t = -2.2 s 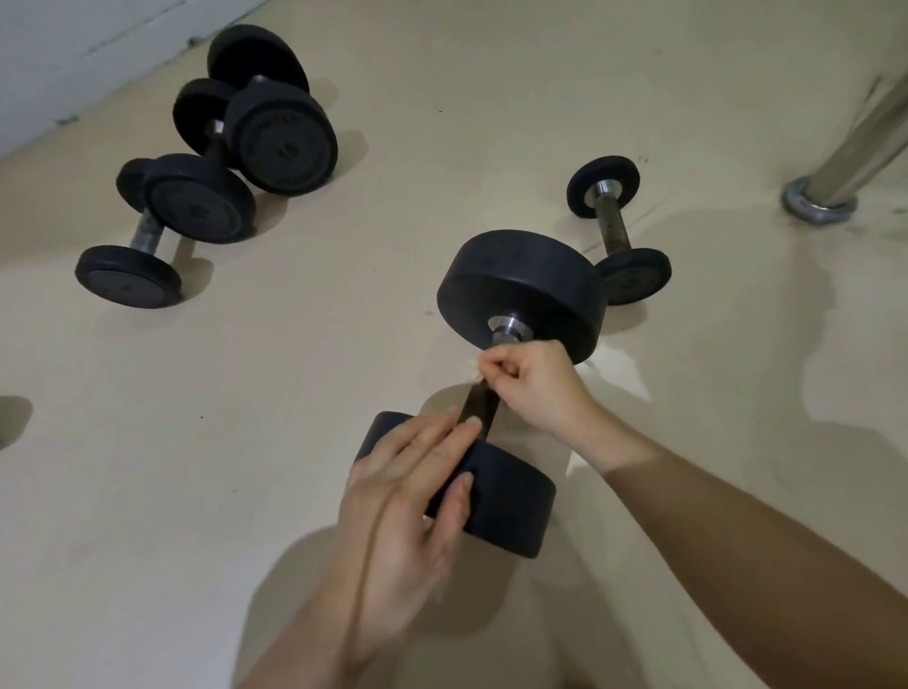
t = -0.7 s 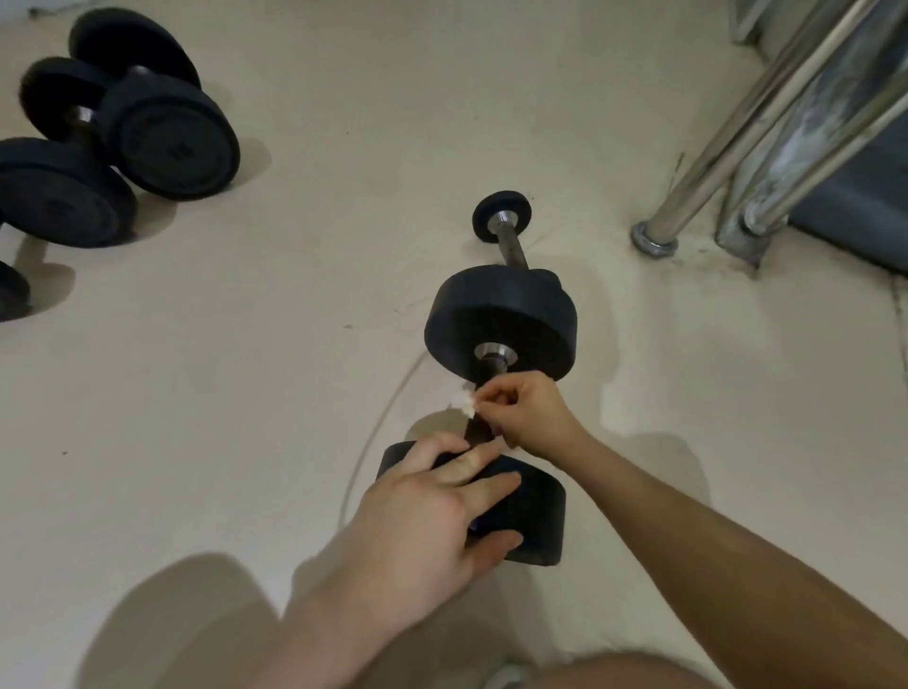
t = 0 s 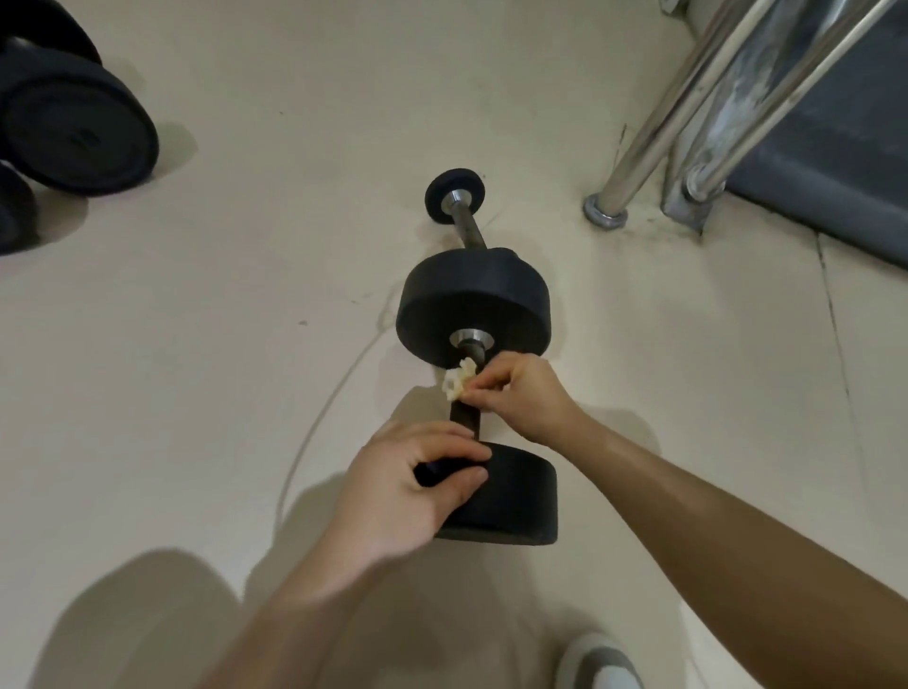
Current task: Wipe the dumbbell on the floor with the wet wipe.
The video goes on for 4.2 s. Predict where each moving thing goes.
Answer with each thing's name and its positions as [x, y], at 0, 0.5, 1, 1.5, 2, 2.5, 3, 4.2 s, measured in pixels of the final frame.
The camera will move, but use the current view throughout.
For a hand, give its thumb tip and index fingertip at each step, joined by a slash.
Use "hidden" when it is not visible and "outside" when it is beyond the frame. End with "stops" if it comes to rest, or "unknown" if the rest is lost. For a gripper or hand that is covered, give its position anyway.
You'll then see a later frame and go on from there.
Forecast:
stained white wet wipe: [458, 379] [490, 381] [501, 400] [507, 371] [534, 400] [556, 425] [598, 374] [650, 425]
large black dumbbell with dark handle: [467, 401] [515, 391] [545, 395] [563, 397] [586, 404] [616, 409] [660, 414] [718, 426]
left hand: [494, 470]/[498, 438] [545, 469]/[550, 440] [572, 488]/[571, 450] [570, 498]/[610, 450] [591, 509]/[595, 431] [598, 493]/[605, 449] [648, 505]/[684, 447] [721, 513]/[734, 472]
right hand: [461, 395]/[462, 390] [491, 382]/[493, 382] [511, 397]/[503, 391] [513, 364]/[513, 374] [532, 387]/[536, 397] [561, 420]/[565, 434] [602, 368]/[613, 382] [659, 439]/[647, 432]

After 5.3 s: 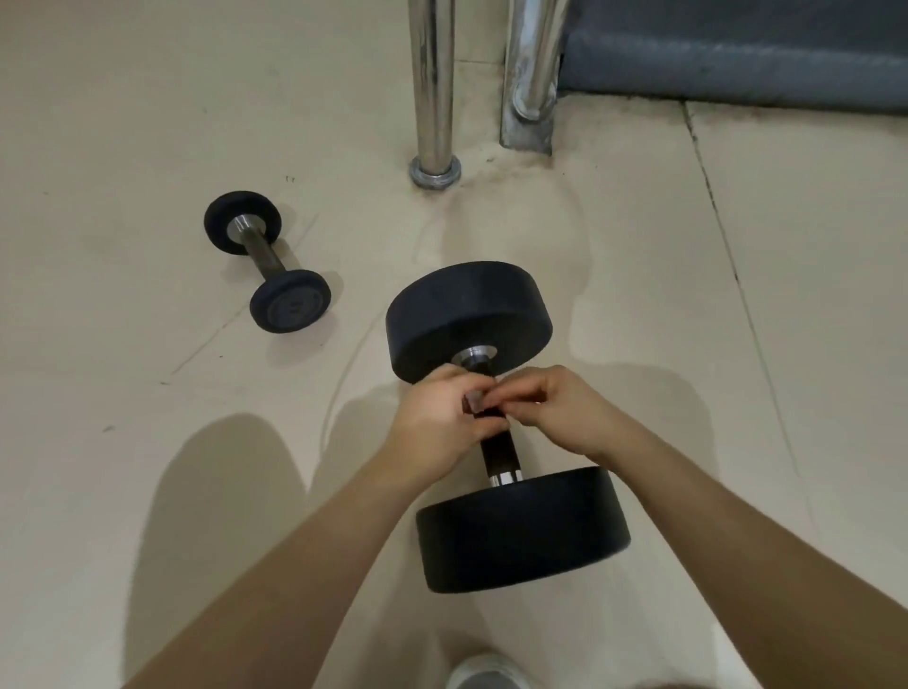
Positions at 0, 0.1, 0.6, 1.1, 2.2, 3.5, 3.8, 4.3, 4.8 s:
stained white wet wipe: [477, 402] [489, 398] [494, 381] [560, 450] [490, 382] [219, 280] [210, 272] [231, 283] [297, 269]
large black dumbbell with dark handle: [491, 422] [491, 422] [503, 417] [539, 405] [513, 411] stops
left hand: [509, 418]/[507, 386] [497, 399]/[498, 389] [495, 384]/[493, 386] [562, 447]/[562, 449] [492, 370]/[504, 379] [218, 281]/[199, 261] [218, 249]/[233, 250] [223, 277]/[227, 254] [256, 307]/[256, 291]
right hand: [500, 409]/[476, 406] [517, 408]/[492, 402] [572, 428]/[553, 435] [661, 448]/[627, 441] [530, 378]/[518, 341] [222, 251]/[212, 255] [193, 240]/[204, 218] [241, 272]/[234, 276] [295, 263]/[288, 261]

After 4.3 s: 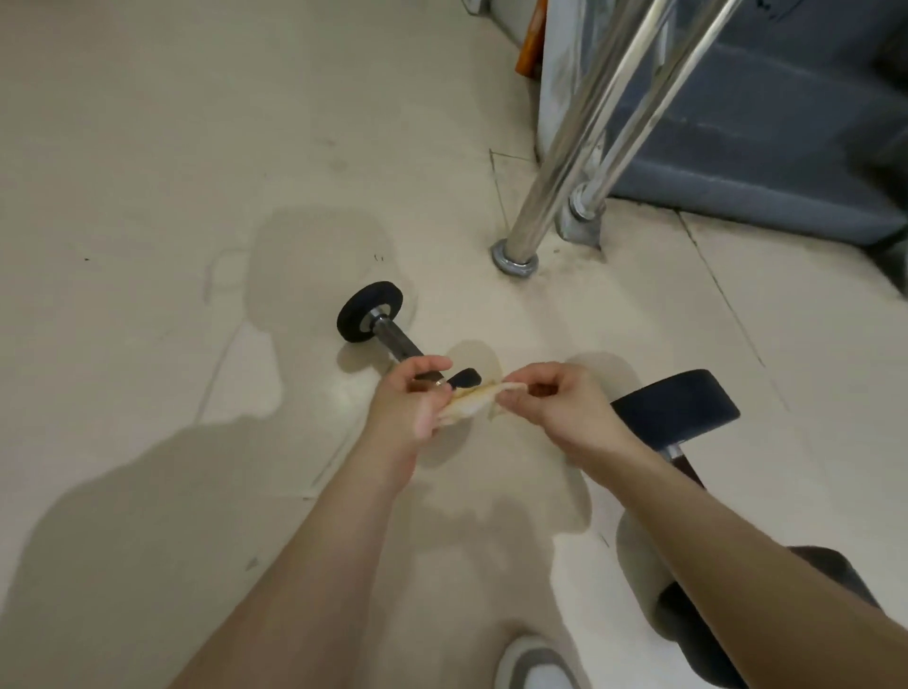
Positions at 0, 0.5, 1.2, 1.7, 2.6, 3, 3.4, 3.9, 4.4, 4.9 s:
stained white wet wipe: [475, 399] [514, 379] [314, 453] [312, 535] [335, 535] [368, 488] [356, 455] [369, 522] [405, 466] [405, 488]
small black dumbbell with thin plates: [406, 351] [397, 358] [321, 499] [318, 487] [344, 486] [361, 501] [367, 498] [386, 491] [419, 499] [421, 497]
left hand: [447, 389]/[453, 365] [426, 408]/[425, 391] [304, 585]/[324, 554] [301, 593]/[320, 550] [350, 591]/[332, 560] [394, 589]/[383, 559] [383, 576]/[390, 551] [401, 573]/[395, 553] [437, 572]/[440, 546] [424, 577]/[439, 547]
right hand: [499, 391]/[503, 397] [511, 372]/[504, 370] [324, 464]/[310, 454] [305, 511]/[291, 504] [346, 520]/[338, 526] [374, 479]/[360, 477] [374, 464]/[370, 462] [376, 523]/[370, 523] [415, 468]/[403, 468] [411, 486]/[418, 495]

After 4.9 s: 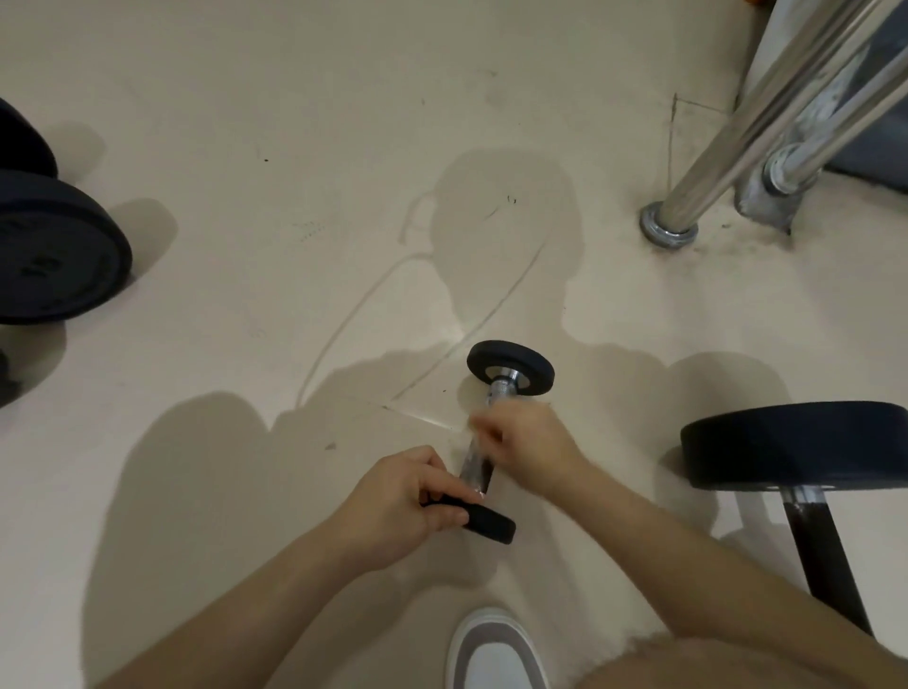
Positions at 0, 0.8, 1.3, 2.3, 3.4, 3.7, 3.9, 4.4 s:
stained white wet wipe: [474, 428] [516, 410] [457, 445] hidden [317, 429] [310, 444] [303, 458] [307, 403]
small black dumbbell with thin plates: [487, 440] [523, 453] [474, 429] [390, 397] [337, 413] stops
left hand: [468, 514]/[489, 492] [505, 532]/[525, 507] [466, 527]/[484, 489] [385, 494]/[390, 457] [333, 489]/[330, 466] [325, 507]/[336, 467] [286, 465]/[313, 448] [301, 400]/[299, 392]
right hand: [480, 427]/[485, 439] [521, 405]/[514, 407] [455, 433]/[452, 438] [376, 417]/[381, 419] [321, 398]/[327, 406] [321, 446]/[321, 443] [326, 408]/[317, 395] [309, 424]/[302, 373]

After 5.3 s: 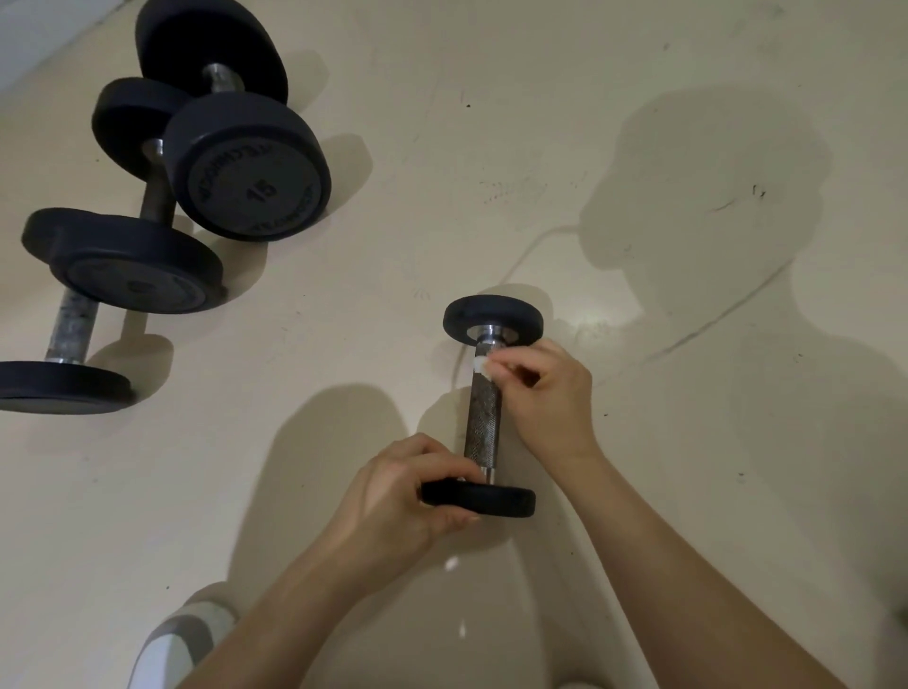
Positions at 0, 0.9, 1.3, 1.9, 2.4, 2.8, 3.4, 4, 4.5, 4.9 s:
stained white wet wipe: [484, 367] [467, 454] [495, 415] [509, 420] [496, 457] [338, 345] outside outside [23, 410] outside
small black dumbbell with thin plates: [484, 409] [478, 405] [514, 427] [530, 436] [494, 440] [409, 470] hidden hidden hidden hidden
small black dumbbell with speckled chrome handle: [74, 321] [74, 321] [74, 321] [74, 321] [74, 321] [74, 321] [65, 311] [71, 323] [21, 388] outside
left hand: [478, 518]/[490, 470] [439, 518]/[490, 475] [515, 581]/[557, 522] [558, 543]/[598, 504] [495, 549]/[562, 520] [338, 455]/[398, 428] [4, 416]/[26, 348] [46, 383]/[41, 350] outside outside
right hand: [489, 369]/[485, 362] [473, 455]/[476, 459] [506, 411]/[504, 423] [522, 434]/[516, 442] [508, 473]/[500, 481] [329, 326]/[325, 353] outside outside [28, 411]/[23, 420] outside

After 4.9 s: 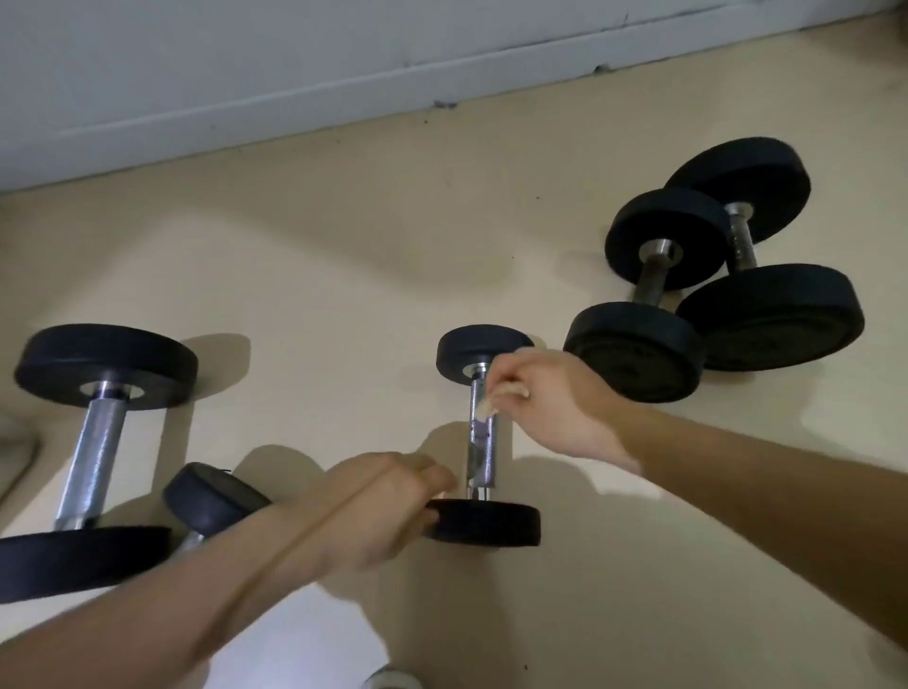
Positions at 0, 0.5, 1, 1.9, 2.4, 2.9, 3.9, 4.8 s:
stained white wet wipe: [490, 403] [488, 388] [476, 472] [492, 387] [473, 453] [485, 449] [507, 440] hidden
small black dumbbell with speckled chrome handle: [482, 433] [489, 435] [486, 425] [498, 435] [492, 432] [499, 437] [494, 500] [537, 520]
left hand: [437, 502]/[458, 484] [493, 498]/[488, 478] [523, 538]/[515, 497] [550, 543]/[545, 501] [532, 540]/[527, 493] [530, 539]/[528, 495] [462, 628]/[493, 609] [582, 664]/[499, 535]
right hand: [496, 386]/[487, 393] [501, 375]/[483, 375] [474, 463]/[469, 469] [488, 397]/[493, 407] [472, 436]/[472, 445] [483, 429]/[483, 438] [499, 444]/[495, 412] [539, 510]/[527, 512]

